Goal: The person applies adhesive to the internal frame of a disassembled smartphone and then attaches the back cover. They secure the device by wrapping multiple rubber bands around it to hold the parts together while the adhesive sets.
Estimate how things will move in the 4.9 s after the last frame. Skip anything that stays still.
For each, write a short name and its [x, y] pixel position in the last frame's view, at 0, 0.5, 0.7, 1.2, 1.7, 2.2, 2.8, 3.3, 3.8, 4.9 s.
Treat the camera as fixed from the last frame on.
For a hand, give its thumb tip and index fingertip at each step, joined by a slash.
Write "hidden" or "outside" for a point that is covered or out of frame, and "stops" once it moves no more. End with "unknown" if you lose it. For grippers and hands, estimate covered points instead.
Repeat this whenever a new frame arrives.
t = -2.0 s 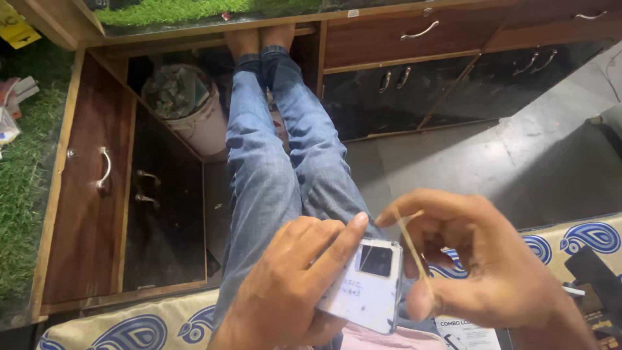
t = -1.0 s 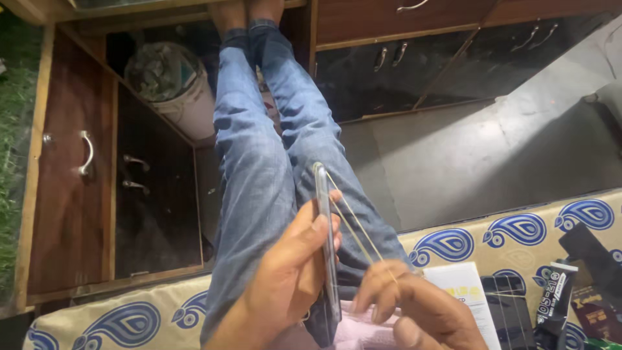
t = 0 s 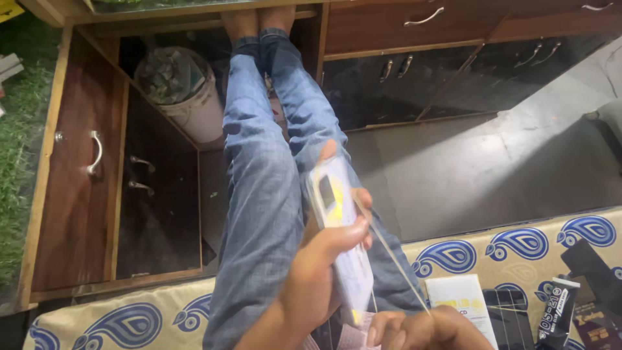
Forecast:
vivo smartphone: [342, 238] [352, 219] [359, 200] [359, 180] [355, 230] [374, 246] [389, 253] [394, 261] [387, 262] [386, 262]
thin yellow rubber band: [391, 255] [392, 238] [380, 233] [379, 198] [362, 252] [374, 242] [389, 249] [394, 257] [387, 258] [386, 260]
left hand: [355, 229]/[338, 157] [381, 194]/[357, 164] [389, 179]/[362, 158] [359, 146]/[346, 131] [357, 201]/[360, 184] [344, 192]/[363, 167] [355, 207]/[368, 175] [359, 215]/[372, 183] [354, 215]/[365, 185] [355, 212]/[367, 179]
right hand: [398, 326]/outside [371, 309]/[363, 299] [359, 302]/[352, 279] [337, 308]/[336, 290] [382, 278]/[396, 230] [403, 266]/[396, 242] [414, 290]/[445, 265] [415, 291]/[438, 260] [416, 289]/[442, 267] [406, 288]/[432, 245]

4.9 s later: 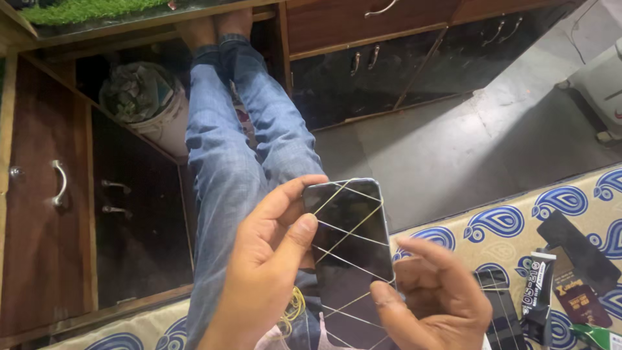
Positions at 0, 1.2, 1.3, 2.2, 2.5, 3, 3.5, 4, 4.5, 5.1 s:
vivo smartphone: [352, 264] [520, 247] [533, 247] [523, 243] [517, 239] [512, 248] [513, 260] [512, 262] [532, 264] [538, 277]
thin yellow rubber band: [352, 262] [521, 242] [535, 242] [525, 238] [520, 235] [514, 244] [515, 255] [514, 258] [534, 258] [540, 278]
green and white glue box: [599, 338] [599, 338] [599, 338] outside outside stops
glue tube: [536, 287] [536, 287] [536, 287] [536, 287] [536, 287] [544, 271] [546, 243] stops
dark metal tweezers: hidden hidden hidden [544, 296] [544, 296] [561, 280] [621, 303] stops
small SIM tray: hidden hidden hidden hidden hidden hidden hidden hidden [582, 312] outside
left hand: [313, 218]/[324, 183] [521, 240]/[510, 210] [534, 241]/[523, 214] [525, 238]/[517, 215] [519, 233]/[513, 212] [515, 243]/[506, 220] [517, 255]/[508, 227] [513, 256]/[504, 231] [527, 265]/[529, 243] [519, 283]/[519, 255]
right hand: [377, 287]/[399, 241] [568, 241]/[560, 252] outside/[619, 255] [606, 321]/outside [544, 287]/[570, 267] [520, 299]/[519, 285] [530, 304]/[535, 298] [513, 310]/[516, 293] [579, 321]/[589, 322] outside

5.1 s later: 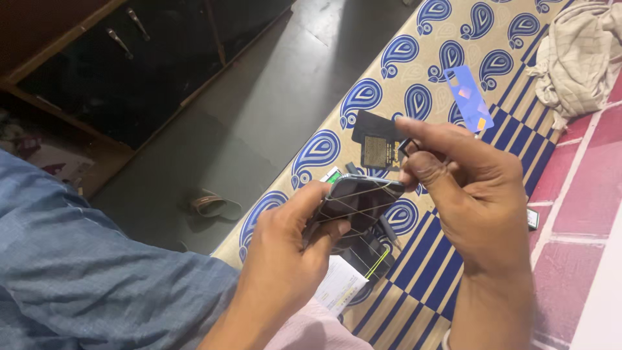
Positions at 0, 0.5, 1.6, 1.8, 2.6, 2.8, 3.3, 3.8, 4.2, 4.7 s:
vivo smartphone: [354, 209] [359, 212] [360, 212] [358, 210] [359, 213] [359, 213] [351, 207] [347, 200] [331, 156] [338, 161]
thin yellow rubber band: [356, 209] [361, 212] [362, 212] [360, 210] [361, 213] [361, 213] [353, 210] [347, 195] [331, 156] [338, 161]
small SIM tray: [410, 149] [399, 158] [376, 167] [399, 150] [375, 168] [373, 173] [362, 170] hidden hidden hidden
left hand: [340, 225]/[332, 195] [344, 230]/[338, 202] [344, 234]/[341, 213] [337, 233]/[334, 211] [341, 236]/[338, 208] [338, 235]/[336, 211] [342, 230]/[338, 205] [341, 200]/[332, 178] [305, 139]/[313, 109] [301, 137]/[317, 115]
right hand: [407, 160]/[407, 127] [406, 154]/[411, 128] [381, 167]/[393, 146] [402, 147]/[409, 135] [385, 154]/[390, 147] [392, 151]/[394, 149] [365, 176]/[373, 161] [406, 149]/[377, 130] [379, 147]/[330, 140] [375, 152]/[313, 145]

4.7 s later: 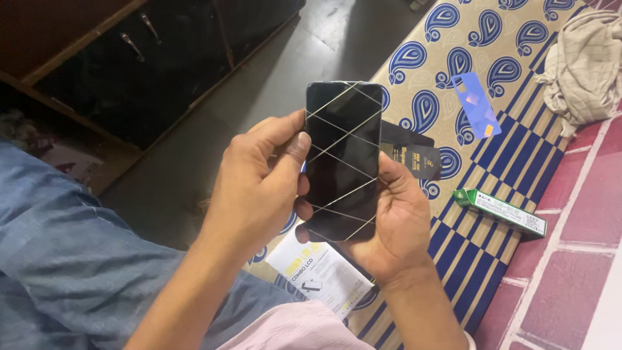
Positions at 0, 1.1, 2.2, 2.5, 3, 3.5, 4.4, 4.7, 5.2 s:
vivo smartphone: [342, 161] [341, 159] [377, 142] [392, 136] [383, 141] [367, 149] [364, 150] [357, 150] [356, 152]
thin yellow rubber band: [342, 161] [341, 159] [377, 142] [392, 136] [383, 141] [367, 149] [364, 150] [357, 150] [356, 152]
white Combo LCD packet: [319, 272] [319, 272] [307, 174] [343, 141] [416, 123] stops
left hand: [306, 138]/[321, 118] [302, 144]/[316, 131] [294, 152]/[287, 143] [345, 164]/[343, 141] [336, 117]/[356, 106] [331, 128]/[342, 110] [330, 128]/[341, 110] [323, 128]/[337, 111] [321, 130]/[332, 113]
right hand: [379, 153]/[317, 146] [376, 150]/[313, 146] [417, 137]/[356, 126] [429, 135]/[377, 119] [417, 137]/[363, 124] [402, 146]/[339, 134] [400, 146]/[338, 134] [392, 147]/[330, 135] [390, 147]/[330, 136]

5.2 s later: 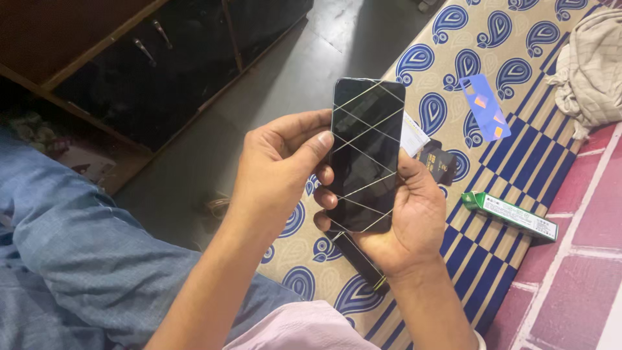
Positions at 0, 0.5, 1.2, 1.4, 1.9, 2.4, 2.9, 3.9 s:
vivo smartphone: [365, 156] [365, 156] [366, 156] [354, 157] [311, 169] [240, 198] [177, 231] [40, 310]
thin yellow rubber band: [365, 156] [365, 156] [366, 156] [354, 157] [311, 169] [240, 198] [176, 228] [40, 310]
left hand: [330, 134]/[341, 117] [332, 134]/[342, 117] [333, 133]/[343, 117] [325, 134]/[337, 130] [281, 147]/[294, 139] [192, 168]/[205, 138] [98, 191]/[131, 168] outside
right hand: [399, 151]/[340, 141] [399, 153]/[337, 142] [408, 147]/[344, 141] [398, 147]/[337, 139] [359, 160]/[310, 155] [274, 205]/[244, 182] [221, 228]/[194, 214] [72, 283]/[52, 295]

